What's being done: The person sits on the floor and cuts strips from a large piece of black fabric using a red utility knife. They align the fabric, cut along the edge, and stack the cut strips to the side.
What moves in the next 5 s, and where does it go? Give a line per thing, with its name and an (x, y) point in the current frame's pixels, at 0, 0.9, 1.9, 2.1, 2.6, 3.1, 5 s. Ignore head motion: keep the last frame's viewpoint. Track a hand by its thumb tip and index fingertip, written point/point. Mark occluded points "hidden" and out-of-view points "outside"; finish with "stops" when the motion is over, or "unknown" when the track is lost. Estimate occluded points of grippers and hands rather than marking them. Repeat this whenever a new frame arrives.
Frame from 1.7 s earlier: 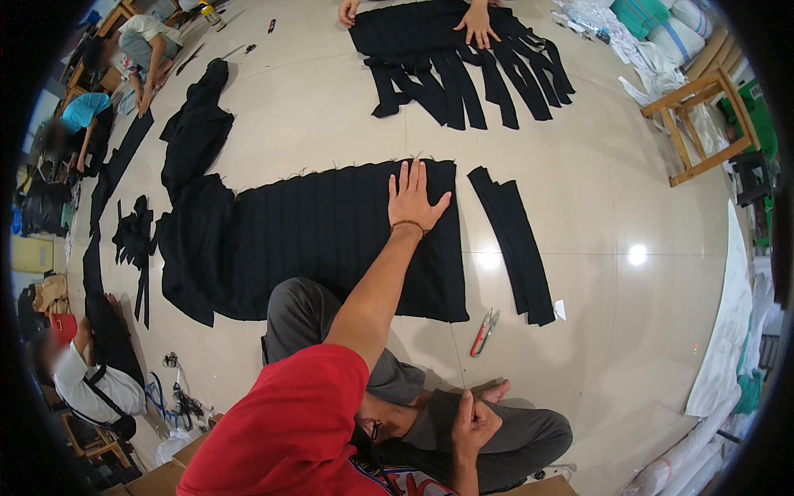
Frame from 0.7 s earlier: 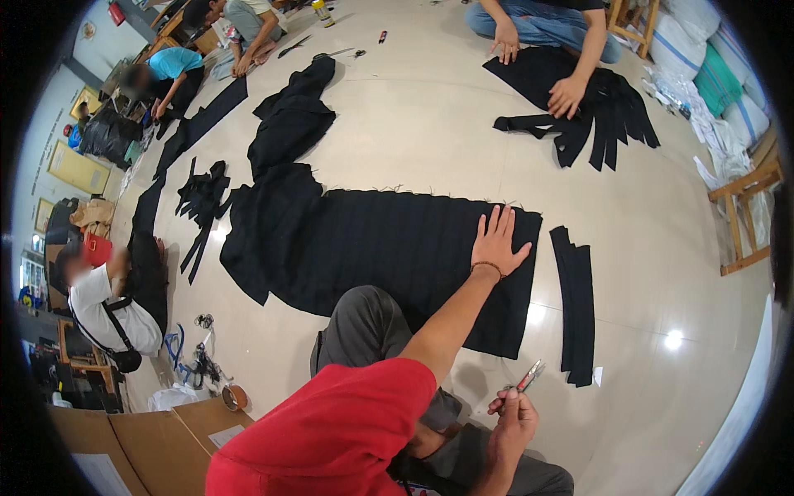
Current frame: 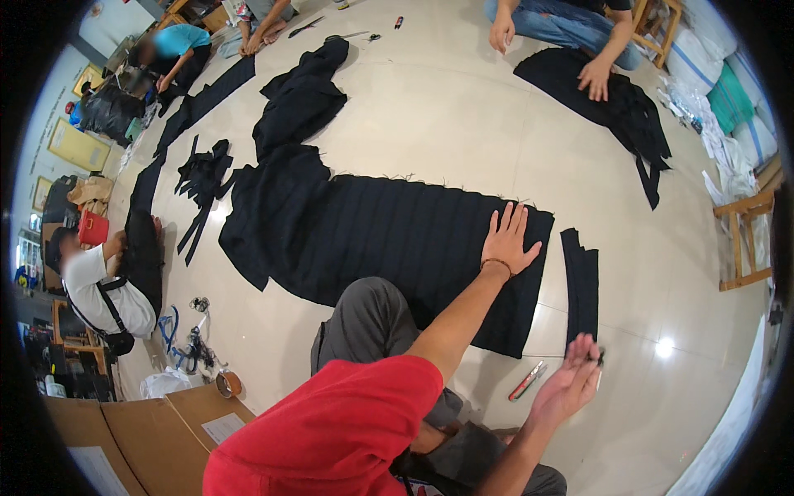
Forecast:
small wad of black thread: (599, 356) (490, 407) (520, 365) (518, 371) hidden hidden hidden
right hand: (594, 363)/(592, 346) (492, 409)/(478, 414) (509, 355)/(508, 366) (511, 357)/(511, 371) (511, 370)/(505, 398) (505, 402)/(495, 427) (500, 470)/(488, 494)

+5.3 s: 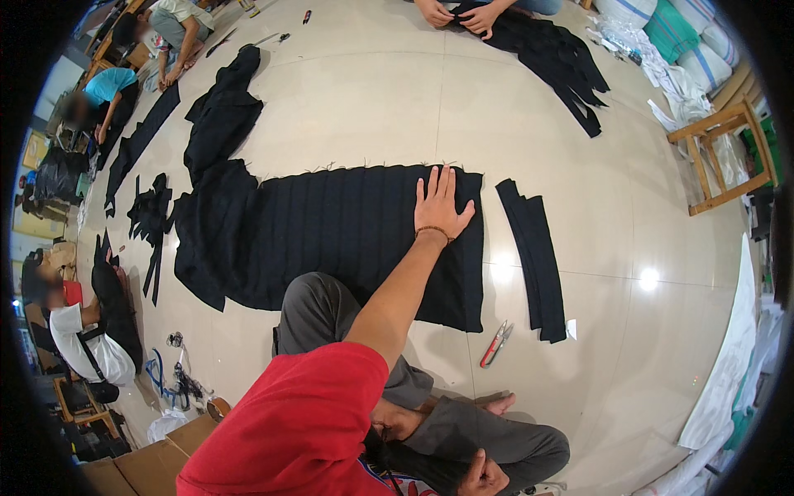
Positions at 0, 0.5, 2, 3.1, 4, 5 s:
right hand: (485, 449)/(479, 475) (485, 460)/(480, 488) (486, 368)/(494, 372) (474, 329)/(478, 335) (473, 345)/(474, 371) (494, 348)/(491, 353)

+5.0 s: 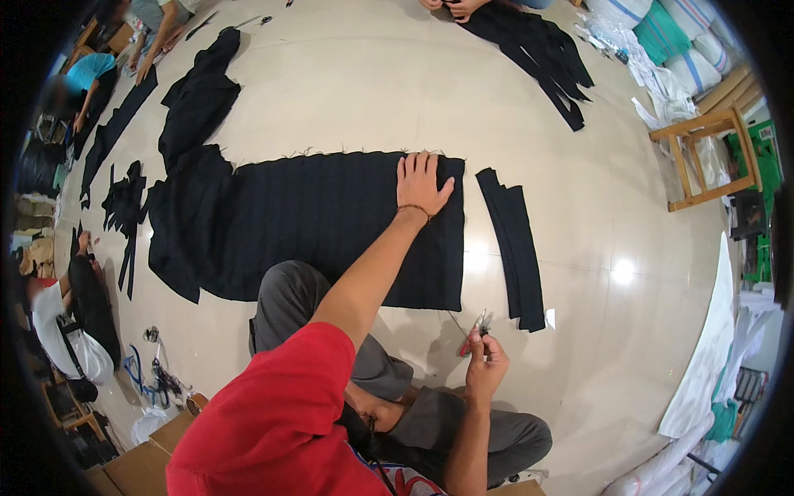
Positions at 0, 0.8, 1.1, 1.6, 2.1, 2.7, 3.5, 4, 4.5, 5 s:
small wad of black thread: (483, 332) (464, 335) (475, 301) (467, 321) (475, 333) (502, 301) (499, 323) (488, 340) (487, 352) (490, 364)
left hand: (450, 179)/(435, 156) (457, 166)/(443, 159) (456, 165)/(443, 159) (457, 165)/(443, 159) (456, 164)/(444, 158) (456, 163)/(443, 158) (457, 158)/(442, 156) stops
right hand: (474, 338)/(471, 342) (462, 340)/(453, 348) (480, 302)/(467, 307) (460, 313)/(463, 317) (460, 320)/(461, 333) (516, 294)/(503, 299) (515, 321)/(497, 339) (501, 340)/(487, 353) (499, 352)/(487, 365) (502, 360)/(491, 374)

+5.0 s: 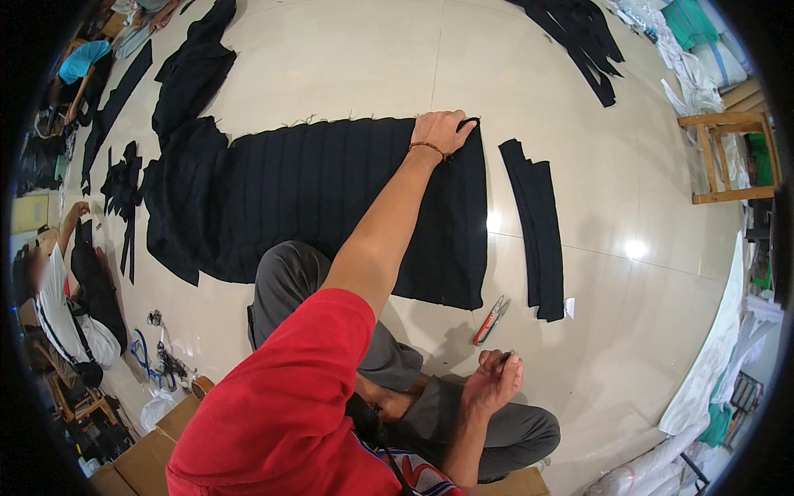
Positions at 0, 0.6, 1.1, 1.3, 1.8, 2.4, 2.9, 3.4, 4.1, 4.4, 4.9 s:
small wad of black thread: (505, 358) (509, 372) (513, 387) (515, 393) (520, 405) (523, 421) (525, 430) (527, 438) (528, 448) (530, 451) (532, 458)
right hand: (518, 355)/(505, 369) (522, 373)/(508, 387) (527, 388)/(510, 400) (530, 392)/(512, 406) (533, 406)/(517, 417) (536, 419)/(522, 430) (541, 429)/(522, 441) (544, 437)/(526, 449) (545, 446)/(526, 460) (545, 449)/(529, 463) (546, 452)/(531, 469)

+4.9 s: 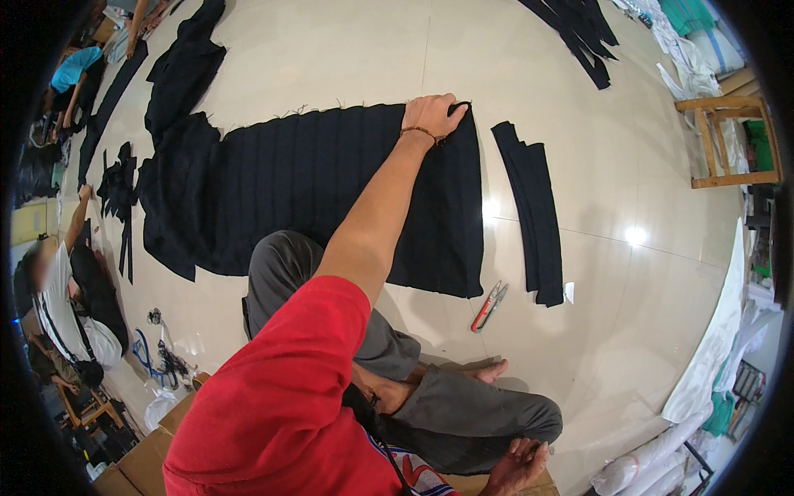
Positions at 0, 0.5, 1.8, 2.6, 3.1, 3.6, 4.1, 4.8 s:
small wad of black thread: (535, 448) (538, 457) hidden hidden hidden outside (589, 470) (530, 421)
left hand: (465, 109)/(451, 108) (467, 109)/(452, 108) (467, 108)/(451, 106) (468, 107)/(453, 106) (468, 104)/(451, 103) (461, 118)/(443, 83) (398, 224)/(398, 212) (383, 287)/(376, 276)
right hand: (548, 441)/(533, 459) (546, 454)/(542, 456) (553, 474)/(543, 485) (558, 484)/outside outside/(573, 491) outside (588, 474)/(585, 473) (529, 421)/(531, 419)

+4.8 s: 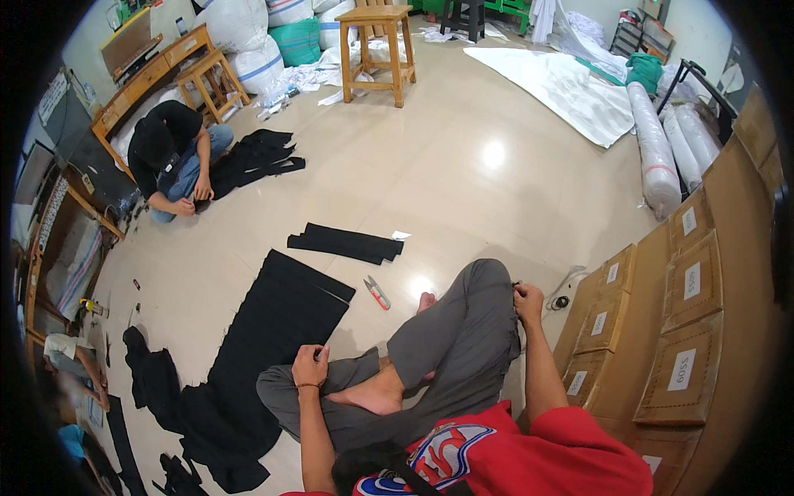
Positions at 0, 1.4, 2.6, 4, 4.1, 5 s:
small wad of black thread: (517, 288) (552, 294) (532, 288) (525, 294) (529, 293) (558, 302)
left hand: (326, 347)/(320, 349) (327, 352)/(321, 356) (436, 326)/(435, 318) (524, 279)/(519, 284) (525, 281)/(520, 283) (303, 311)/(304, 307)
right hand: (516, 289)/(516, 286) (553, 294)/(547, 294) (537, 294)/(534, 288) (546, 276)/(547, 263) (535, 288)/(533, 280) (607, 248)/(609, 240)

